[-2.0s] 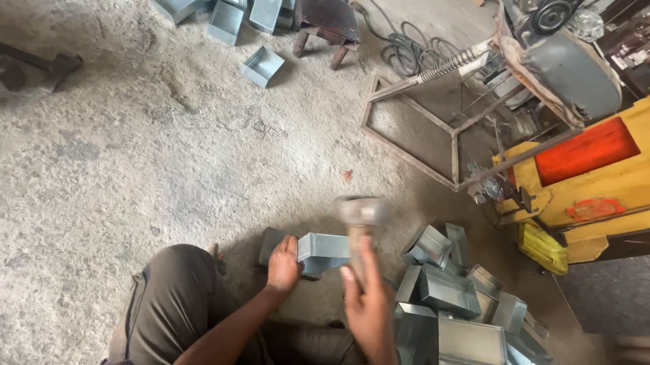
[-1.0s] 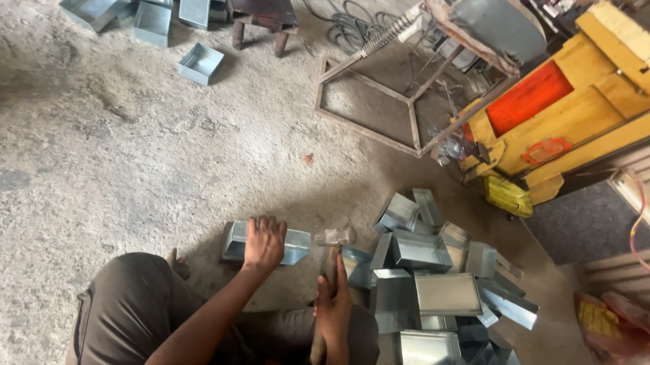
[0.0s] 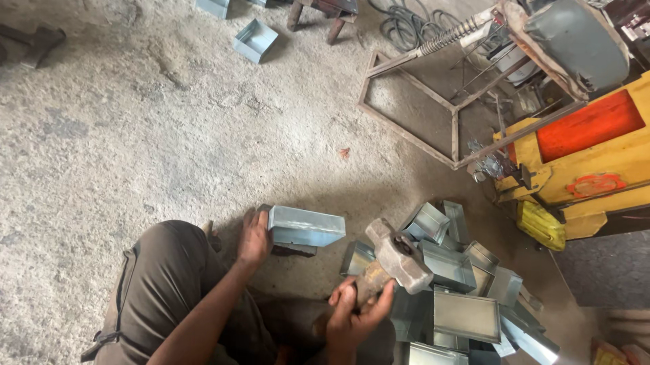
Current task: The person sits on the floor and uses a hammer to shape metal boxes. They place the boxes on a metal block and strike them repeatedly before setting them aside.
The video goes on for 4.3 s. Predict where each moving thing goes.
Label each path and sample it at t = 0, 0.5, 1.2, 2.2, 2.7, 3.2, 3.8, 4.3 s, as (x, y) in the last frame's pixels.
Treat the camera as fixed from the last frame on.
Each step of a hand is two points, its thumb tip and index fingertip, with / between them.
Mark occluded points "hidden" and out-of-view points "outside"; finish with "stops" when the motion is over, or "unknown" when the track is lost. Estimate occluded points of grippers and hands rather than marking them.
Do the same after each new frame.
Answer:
wooden-handled hammer: (376, 276) (368, 260) (354, 261) (344, 242) (350, 265) (340, 259) (333, 250) (356, 246)
open sheet-metal box: (306, 227) (301, 228) (299, 224) (300, 228) (289, 232) (279, 256) (277, 251) (287, 263)
left hand: (269, 230)/(265, 215) (260, 224)/(264, 205) (266, 215)/(275, 192) (290, 214)/(299, 206) (266, 218)/(265, 215) (265, 234)/(252, 241) (266, 232)/(253, 239) (281, 257)/(292, 271)
right hand: (347, 292)/(387, 281) (346, 269)/(374, 257) (340, 276)/(362, 253) (334, 259)/(351, 236) (338, 276)/(359, 258) (331, 271)/(350, 252) (324, 267)/(341, 248) (343, 274)/(365, 246)

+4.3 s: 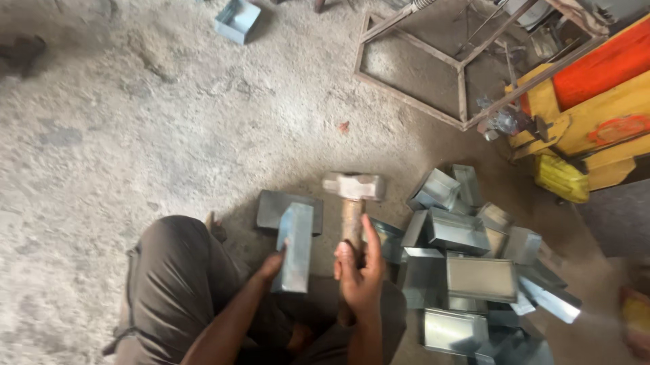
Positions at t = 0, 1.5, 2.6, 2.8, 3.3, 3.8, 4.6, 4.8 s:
wooden-handled hammer: (351, 221) (337, 244) (329, 228) (330, 232) (332, 239) (331, 241) (305, 248) (304, 249)
open sheet-metal box: (296, 246) (288, 199) (292, 191) (291, 190) (287, 199) (275, 157) outside outside
left hand: (290, 241)/(303, 253) (251, 193)/(233, 188) (288, 220)/(289, 226) (286, 217)/(287, 223) (279, 224)/(282, 228) (265, 186)/(266, 192) (339, 214)/(335, 200) (354, 267)/(356, 256)
right hand: (341, 250)/(361, 221) (330, 250)/(341, 232) (323, 248)/(334, 226) (325, 249)/(336, 228) (325, 253)/(337, 238) (324, 251)/(335, 238) (300, 264)/(309, 248) (296, 273)/(305, 256)

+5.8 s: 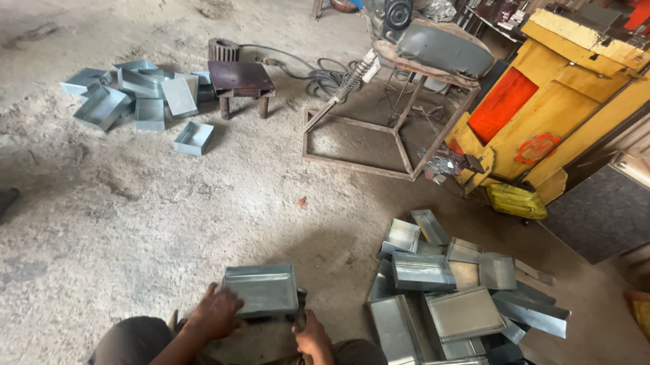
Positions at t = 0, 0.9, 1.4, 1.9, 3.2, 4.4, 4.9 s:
wooden-handled hammer: (301, 316) (315, 282) (304, 294) (313, 276) (350, 287) (317, 282) (320, 297)
open sheet-metal box: (260, 290) (263, 262) (263, 267) (258, 295) (263, 261) (256, 293) (252, 288)
left hand: (241, 321)/(236, 306) (271, 264)/(258, 240) (270, 274)/(261, 244) (263, 312)/(254, 272) (270, 271)/(254, 239) (262, 307)/(247, 267) (242, 270)/(248, 267)
right hand: (295, 326)/(304, 312) (307, 304)/(323, 275) (303, 310)/(317, 282) (304, 296)/(320, 271) (328, 306)/(360, 285) (308, 303)/(327, 278) (313, 313)/(327, 290)

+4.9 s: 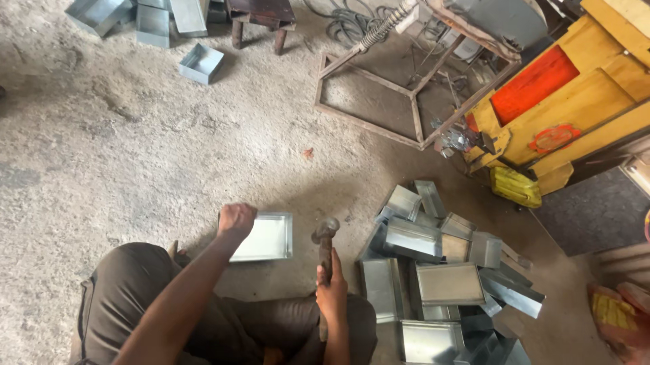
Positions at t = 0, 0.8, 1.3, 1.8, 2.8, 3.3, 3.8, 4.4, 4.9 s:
wooden-handled hammer: (326, 253) (330, 238) (295, 231) (280, 232) (293, 249) (366, 211) (331, 225) (397, 221) (276, 233)
open sheet-metal box: (258, 236) (269, 238) (271, 229) (283, 236) (264, 239) (275, 230) (277, 233) (296, 241) (297, 243)
left hand: (248, 218)/(253, 216) (254, 236)/(260, 210) (235, 236)/(235, 219) (239, 235)/(236, 223) (235, 235)/(236, 215) (268, 216)/(268, 211) (267, 219)/(270, 211) (263, 259)/(255, 234) (263, 257)/(258, 234)
right hand: (318, 267)/(333, 247) (319, 255)/(340, 232) (295, 250)/(316, 227) (269, 259)/(287, 228) (290, 272)/(305, 245) (347, 239)/(376, 215) (320, 250)/(336, 221) (361, 251)/(420, 234) (276, 264)/(286, 233)

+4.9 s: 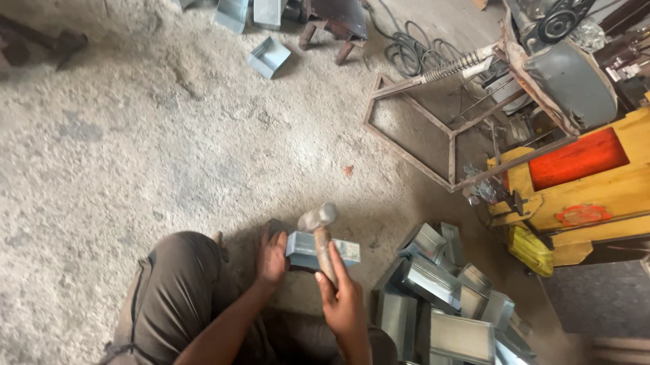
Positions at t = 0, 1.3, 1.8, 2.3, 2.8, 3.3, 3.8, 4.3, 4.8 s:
wooden-handled hammer: (323, 244) (330, 259) (388, 253) (359, 269) (392, 270) (353, 259) (418, 269) (333, 252) (354, 270)
open sheet-metal box: (321, 251) (318, 248) (318, 243) (306, 239) (290, 236) (293, 238) (324, 246) stops
left hand: (285, 258)/(285, 233) (283, 247)/(285, 226) (310, 229)/(311, 221) (283, 233)/(281, 210) (290, 233)/(294, 221) (295, 230)/(298, 223) (295, 253)/(295, 234) (300, 260)/(299, 241) (297, 258)/(297, 240)
right hand: (319, 275)/(332, 246) (320, 283)/(339, 260) (362, 281)/(387, 257) (348, 288)/(367, 266) (374, 292)/(401, 275) (343, 280)/(360, 257) (392, 303)/(434, 278) (328, 287)/(342, 257) (340, 301)/(363, 279)

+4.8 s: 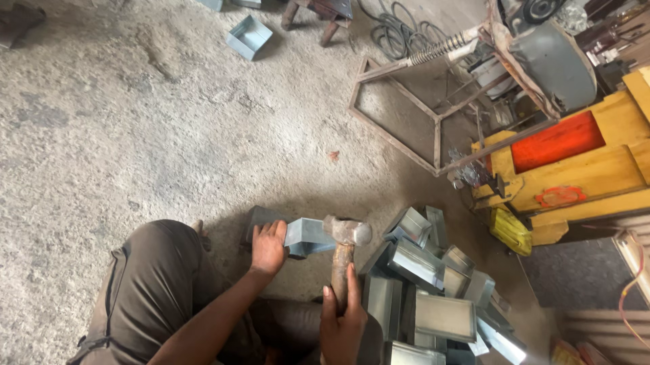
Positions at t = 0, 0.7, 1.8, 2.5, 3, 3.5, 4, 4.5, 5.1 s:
wooden-handled hammer: (342, 261) (344, 266) (352, 259) (364, 265) (346, 252) (369, 271) (371, 268) (372, 270) (372, 248)
open sheet-metal box: (309, 236) (303, 231) (292, 228) (284, 225) (281, 225) (282, 226) (293, 236) (281, 224) (277, 224)
left hand: (284, 248)/(284, 230) (277, 238)/(279, 221) (266, 229)/(271, 213) (278, 221)/(288, 208) (283, 226)/(289, 210) (239, 221)/(242, 203) (285, 225)/(290, 206) (275, 217)/(282, 206) (281, 219)/(280, 214)
right hand: (328, 291)/(351, 269) (328, 289)/(354, 269) (341, 283)/(360, 260) (351, 287)/(371, 268) (333, 271)/(351, 250) (356, 282)/(381, 269) (357, 282)/(384, 259) (359, 284)/(387, 261) (356, 258)/(384, 240)

